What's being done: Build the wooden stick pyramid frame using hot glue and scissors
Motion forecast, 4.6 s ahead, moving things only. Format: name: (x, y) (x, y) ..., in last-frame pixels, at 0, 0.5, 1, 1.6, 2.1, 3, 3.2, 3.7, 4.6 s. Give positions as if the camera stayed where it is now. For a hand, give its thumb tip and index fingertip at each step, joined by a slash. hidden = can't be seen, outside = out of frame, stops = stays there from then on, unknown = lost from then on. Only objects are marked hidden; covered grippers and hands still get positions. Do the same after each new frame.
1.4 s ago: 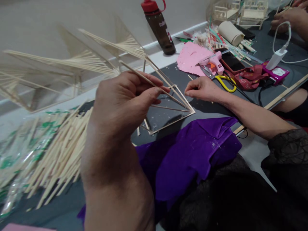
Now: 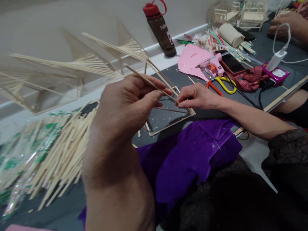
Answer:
left hand: (165, 96)/(169, 91) (151, 79)/(152, 82) (151, 82)/(155, 85) (151, 82)/(151, 85) (150, 83)/(150, 86) (149, 85)/(151, 87) (150, 86)/(151, 87) (152, 85)/(148, 88) (152, 85)/(149, 88)
right hand: (178, 106)/(178, 108) (178, 105)/(178, 108) (177, 106)/(179, 107) (177, 106)/(179, 107) (177, 107)/(179, 109) (178, 107)/(179, 109) (178, 107)/(180, 109) (189, 97)/(187, 97) (206, 59)/(202, 62)

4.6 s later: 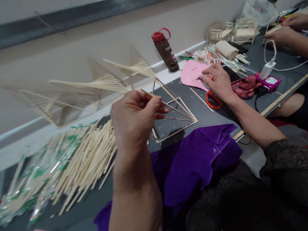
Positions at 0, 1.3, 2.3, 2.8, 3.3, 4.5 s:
long wooden stick: (168, 106) (165, 115) (163, 111) (162, 106) (166, 104) (163, 108)
wooden stick pyramid frame: (172, 116) (168, 120) (166, 118) stops
left hand: (161, 100)/(158, 102) (131, 122)/(123, 114) (133, 119)/(127, 111) stops
right hand: (204, 74)/(202, 75) (156, 115)/(154, 119) (155, 108)/(152, 113) (154, 104)/(156, 108) (159, 102)/(163, 106) (156, 106)/(158, 109)

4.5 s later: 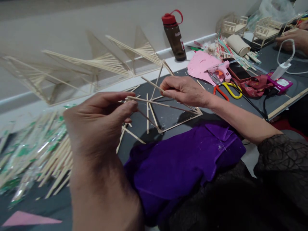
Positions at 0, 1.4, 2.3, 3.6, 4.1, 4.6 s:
long wooden stick: (169, 96) (170, 105) (169, 99) (170, 106) stops
right hand: (162, 93)/(164, 97) (160, 104)/(154, 106) (159, 97)/(157, 101) (162, 105)/(152, 108) (165, 102)/(154, 104) (201, 111)/(202, 109)

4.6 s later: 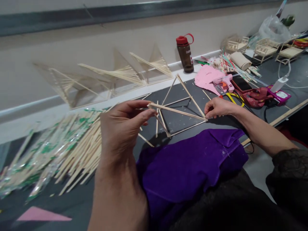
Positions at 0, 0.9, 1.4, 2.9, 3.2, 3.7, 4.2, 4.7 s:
long wooden stick: (178, 112) (177, 111) (176, 111) (168, 119) (167, 118) (169, 119) stops
left hand: (156, 110)/(150, 103) (156, 110)/(150, 102) (156, 110)/(149, 102) (144, 118)/(140, 108) (144, 117)/(139, 109) (145, 117)/(138, 109) (145, 117)/(137, 105) (146, 116)/(143, 106)
right hand: (207, 118)/(208, 117) (206, 119)/(206, 119) (205, 119)/(205, 119) (198, 129)/(202, 129) (199, 129)/(201, 130) stops

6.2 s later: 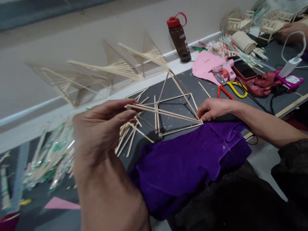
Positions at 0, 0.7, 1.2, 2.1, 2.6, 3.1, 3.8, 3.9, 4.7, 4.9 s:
right hand: (205, 120)/(202, 123) (203, 121)/(203, 122) (206, 120)/(199, 121) (203, 118)/(197, 116) (201, 120)/(196, 116) (203, 119)/(196, 116) (200, 117)/(197, 116) (200, 117)/(195, 115) (230, 70)/(232, 70) (226, 76)/(231, 74)

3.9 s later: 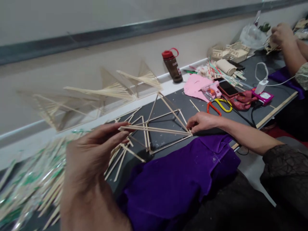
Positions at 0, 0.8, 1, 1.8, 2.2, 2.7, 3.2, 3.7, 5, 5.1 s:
pink hot glue gun: (213, 88) (212, 87) (213, 86) (214, 122) (211, 123) stops
right hand: (192, 132)/(188, 130) (217, 89)/(219, 88) (214, 93)/(218, 91) (216, 130)/(217, 133) (214, 129)/(218, 135) (212, 130)/(224, 134) (211, 129)/(223, 133) (212, 127)/(223, 132) (213, 128)/(223, 134) (213, 129)/(222, 134)

